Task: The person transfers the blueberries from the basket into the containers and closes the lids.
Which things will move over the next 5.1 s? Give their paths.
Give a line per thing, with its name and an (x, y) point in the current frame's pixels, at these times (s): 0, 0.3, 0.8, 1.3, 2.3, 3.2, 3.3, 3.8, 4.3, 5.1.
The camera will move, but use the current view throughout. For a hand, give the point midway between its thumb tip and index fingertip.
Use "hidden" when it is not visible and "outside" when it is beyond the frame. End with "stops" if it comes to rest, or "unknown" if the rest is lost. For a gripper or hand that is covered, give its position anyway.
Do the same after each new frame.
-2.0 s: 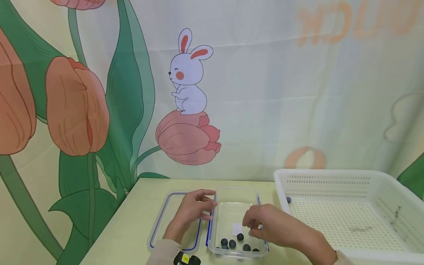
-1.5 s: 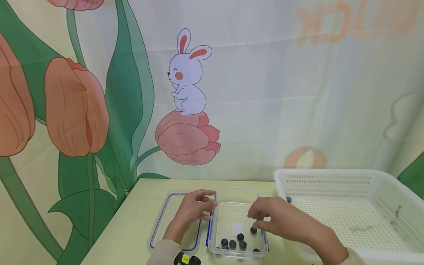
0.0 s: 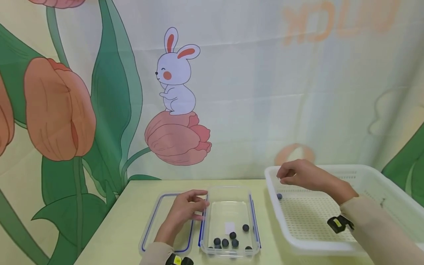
blueberry: (280, 197) (280, 197) (280, 197) (279, 196) (279, 178) (263, 186) (259, 190) (249, 199) (244, 222) (240, 245)
right hand: (273, 178) (272, 181) (273, 188) (275, 193) (274, 176) (259, 184) (256, 188) (246, 197) (240, 217) (243, 219)

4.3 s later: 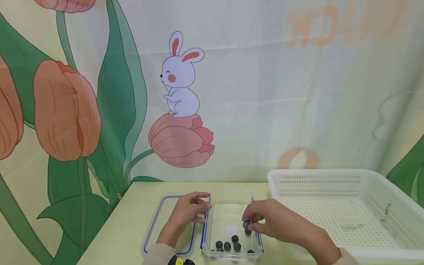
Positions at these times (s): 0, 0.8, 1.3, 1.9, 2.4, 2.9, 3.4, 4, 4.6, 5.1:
blueberry: (246, 225) (242, 248) stops
clear lid with blue rim: (171, 225) (171, 225) (171, 225) (171, 225) (171, 225) (170, 224) (164, 225) (156, 227) (166, 199) (204, 181)
left hand: (210, 194) (210, 195) (206, 192) (189, 182) (166, 197) (156, 207) (150, 210) (145, 212) (150, 186) (180, 171)
right hand: (243, 219) (245, 222) (238, 221) (210, 206) (185, 210) (179, 213) (180, 216) (180, 217) (194, 187) (232, 168)

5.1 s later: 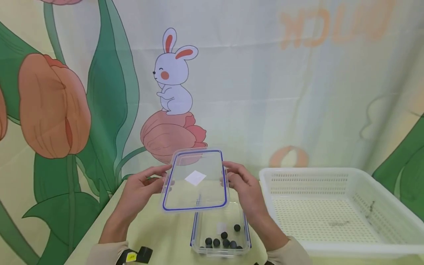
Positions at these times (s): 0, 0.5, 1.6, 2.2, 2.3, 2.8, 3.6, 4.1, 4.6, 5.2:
clear lid with blue rim: (196, 179) (209, 163) (221, 197) (221, 208) (220, 209) (220, 211) stops
left hand: (172, 169) (188, 167) (200, 183) (200, 193) (200, 194) (201, 197) stops
right hand: (225, 166) (234, 165) (240, 182) (240, 196) stops

